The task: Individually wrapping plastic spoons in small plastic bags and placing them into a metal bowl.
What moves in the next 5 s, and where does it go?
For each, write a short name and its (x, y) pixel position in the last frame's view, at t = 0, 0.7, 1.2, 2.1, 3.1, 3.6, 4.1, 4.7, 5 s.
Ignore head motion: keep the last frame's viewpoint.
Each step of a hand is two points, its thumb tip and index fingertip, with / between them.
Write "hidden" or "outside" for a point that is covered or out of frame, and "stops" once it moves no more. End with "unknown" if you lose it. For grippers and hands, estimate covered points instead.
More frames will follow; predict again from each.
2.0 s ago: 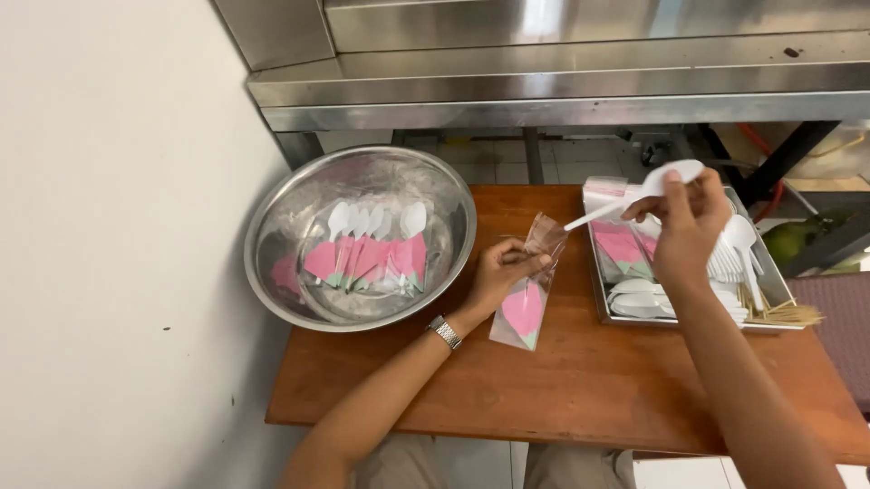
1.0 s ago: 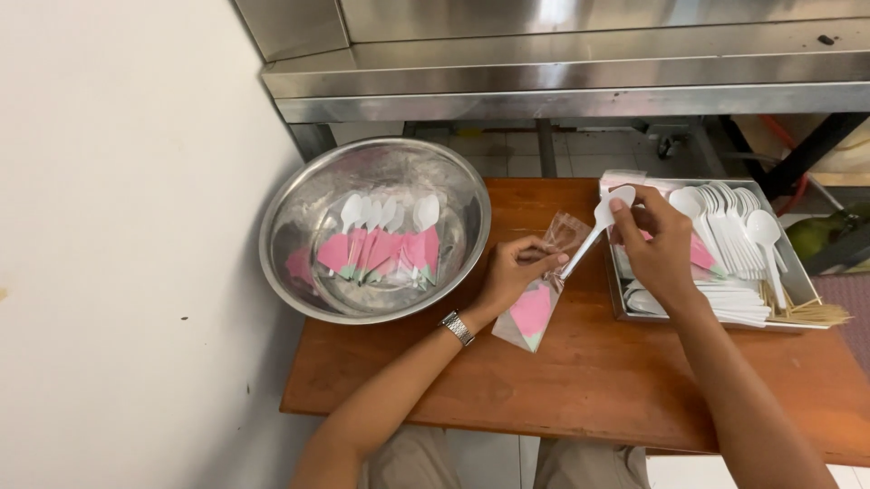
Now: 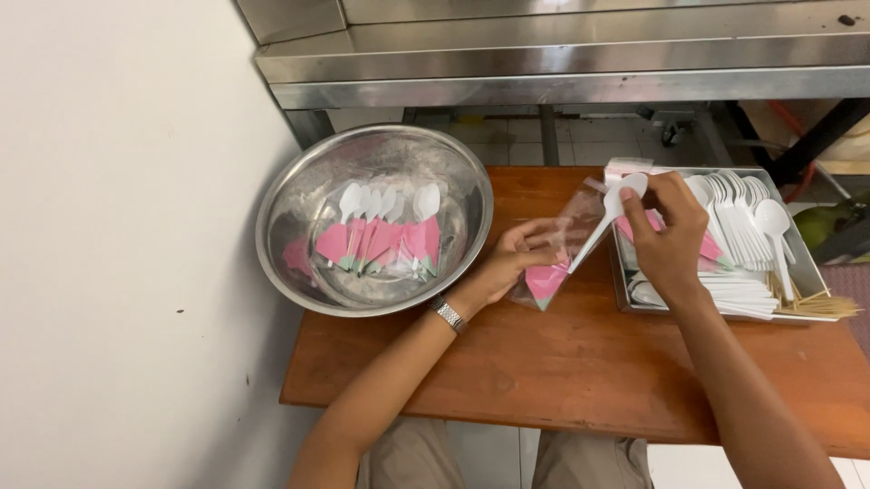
clear plastic bag with pink print: (561, 249) (566, 247) (566, 242) (560, 243) (551, 254) (557, 252) (561, 259) (543, 270) (550, 281)
white plastic spoon: (606, 220) (605, 218) (589, 233) (580, 239) (569, 249) (576, 243) (577, 258) (559, 263) (565, 271)
left hand: (567, 258)/(568, 219) (568, 262)/(573, 221) (564, 245)/(570, 219) (560, 244)/(559, 217) (555, 253)/(554, 232) (561, 254)/(565, 239) (563, 266)/(568, 243) (563, 250)/(560, 226) (565, 261)/(571, 243)
right hand: (627, 189)/(631, 186) (623, 190)/(628, 184) (615, 193)/(615, 181) (608, 194)/(605, 199) (797, 291)/(801, 276) (848, 244)/(829, 231) (629, 211)/(630, 202) (584, 232)/(567, 219) (605, 243)/(587, 238)

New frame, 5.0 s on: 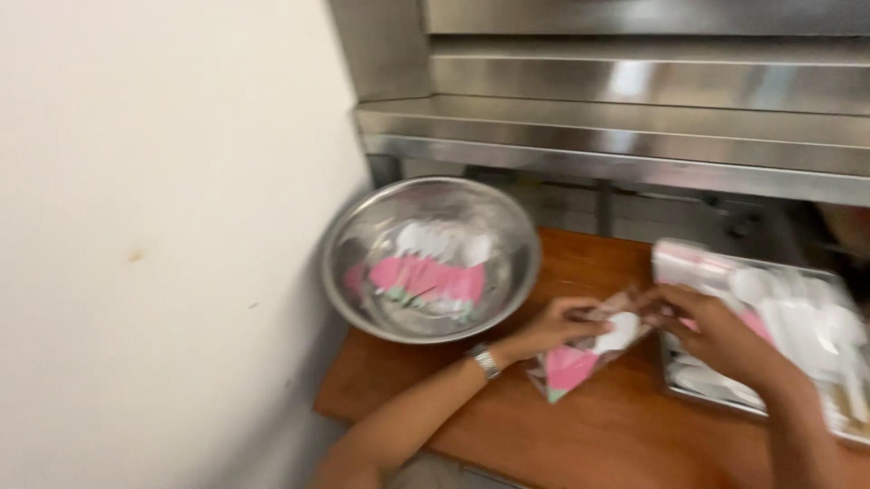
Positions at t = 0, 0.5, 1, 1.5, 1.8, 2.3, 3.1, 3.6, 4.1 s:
clear plastic bag with pink print: (591, 348) (587, 331) (608, 310) (632, 323) (478, 209) (438, 265) stops
white plastic spoon: (608, 340) (601, 323) (611, 308) (642, 316) (486, 201) (471, 224) (449, 259) stops
clear plastic bag with pink print: hidden hidden hidden hidden hidden hidden (680, 297) (670, 288) (601, 308)
left hand: (609, 330)/(617, 313) (605, 315)/(611, 294) (616, 299)/(607, 277) (628, 320)/(639, 288) (485, 198)/(468, 196) (446, 243)/(426, 229) (615, 344)/(618, 338) (617, 311)/(628, 306) (628, 307)/(625, 300)
right hand: (652, 320)/(634, 312) (640, 296)/(627, 284) (636, 284)/(637, 277) (731, 252)/(698, 270) (722, 253)/(693, 267) (731, 250)/(703, 259) (674, 344)/(676, 322) (652, 309)/(657, 294) (712, 290)/(715, 277)

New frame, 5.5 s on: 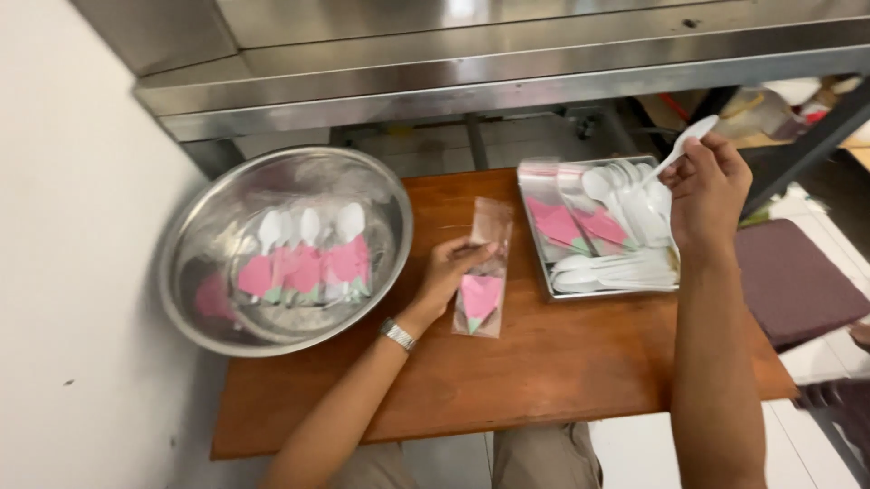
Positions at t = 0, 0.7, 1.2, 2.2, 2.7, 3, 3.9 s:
clear plastic bag with pink print: (484, 269) (483, 265) (488, 260) (492, 244) (494, 249) (492, 254) (486, 257)
white plastic spoon: (676, 153) (556, 194) (527, 222) (522, 224) (500, 257) (501, 264) (491, 265)
left hand: (495, 249)/(499, 246) (501, 252)/(500, 245) (500, 242)/(496, 224) (492, 249)/(493, 222) (492, 248)/(490, 221) (494, 251)/(491, 229) (488, 252)/(491, 240)
right hand: (689, 143)/(702, 147) (586, 169)/(596, 177) (546, 192)/(548, 185) (542, 196)/(547, 174) (523, 202)/(533, 213) (533, 198)/(536, 217) (717, 266)/(706, 253)

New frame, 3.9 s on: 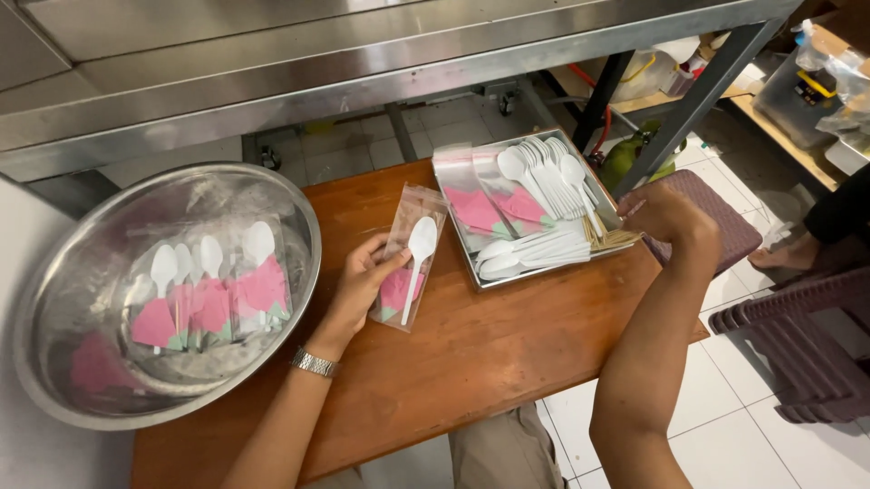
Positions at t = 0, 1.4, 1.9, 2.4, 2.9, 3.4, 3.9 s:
clear plastic bag with pink print: (409, 258) (396, 279) (398, 280) (396, 279) (390, 266) (396, 253) (399, 242)
white plastic spoon: (416, 266) (406, 288) (407, 289) (405, 286) (389, 276) (399, 263) (403, 251)
left hand: (410, 254)/(413, 239) (416, 262)/(398, 264) (415, 263)/(404, 262) (411, 257)/(401, 260) (406, 250)/(398, 248) (406, 250)/(407, 237) (404, 249)/(399, 225)
right hand: (631, 228)/(621, 217) (456, 224)/(456, 197) (448, 241)/(451, 217) (450, 224)/(442, 214) (433, 259)/(426, 226) (443, 227)/(444, 197) (444, 227)/(442, 218)

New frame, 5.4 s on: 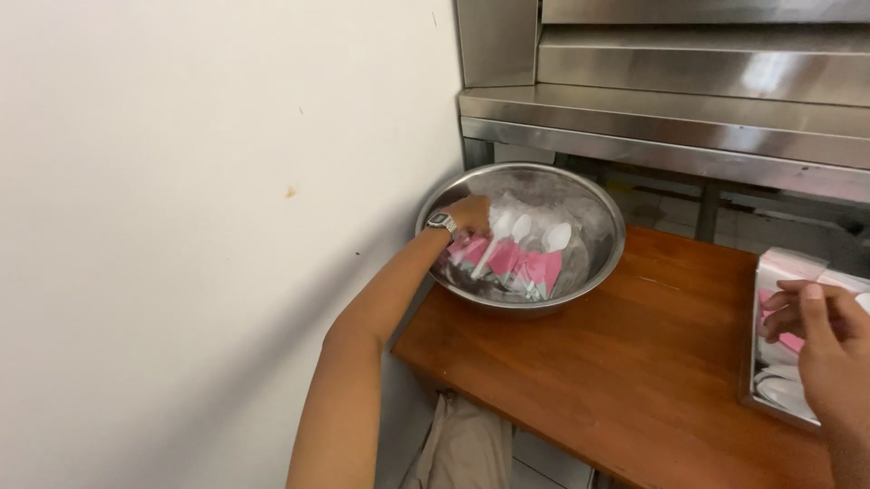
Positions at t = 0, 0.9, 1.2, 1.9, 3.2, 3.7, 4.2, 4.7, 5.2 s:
clear plastic bag with pink print: hidden (780, 314) (780, 314) (777, 312) (653, 290) (651, 331) (652, 339) (655, 338) (654, 346)
left hand: (490, 239)/(488, 217) (681, 332)/(700, 326) (650, 322)/(631, 339) (642, 323)/(660, 336) (672, 276)/(675, 295) (658, 318)/(662, 303) (674, 306)/(681, 307) (683, 313)/(683, 309) (681, 329)/(684, 323)
right hand: (814, 284)/(784, 289) (862, 293)/(840, 300) outside (763, 345)/(778, 331) (654, 335)/(650, 319) outside outside outside outside

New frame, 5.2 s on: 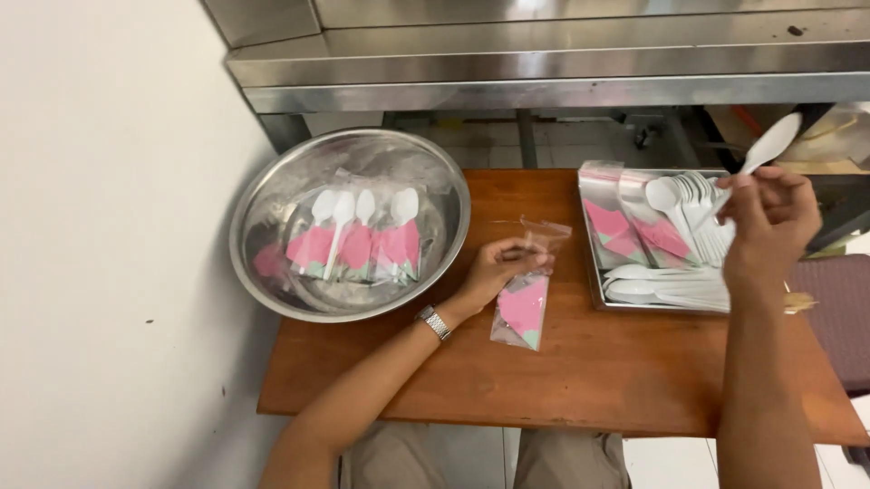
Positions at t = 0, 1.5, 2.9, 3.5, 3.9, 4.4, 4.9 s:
clear plastic bag with pink print: (527, 287) (531, 264) (536, 269) (537, 259) (534, 256) (537, 255) (533, 261)
white plastic spoon: (746, 168) (596, 228) (601, 235) (592, 236) (571, 243) (565, 246) (550, 263)
left hand: (544, 262)/(545, 255) (543, 259)/(549, 244) (545, 290)/(546, 271) (542, 277)/(545, 264) (541, 269)/(542, 263) stops
right hand: (742, 173)/(758, 177) (619, 209)/(623, 195) (621, 210)/(621, 203) (607, 215)/(636, 199) (603, 216)/(605, 211) (595, 217)/(599, 217) (584, 226)/(584, 240)

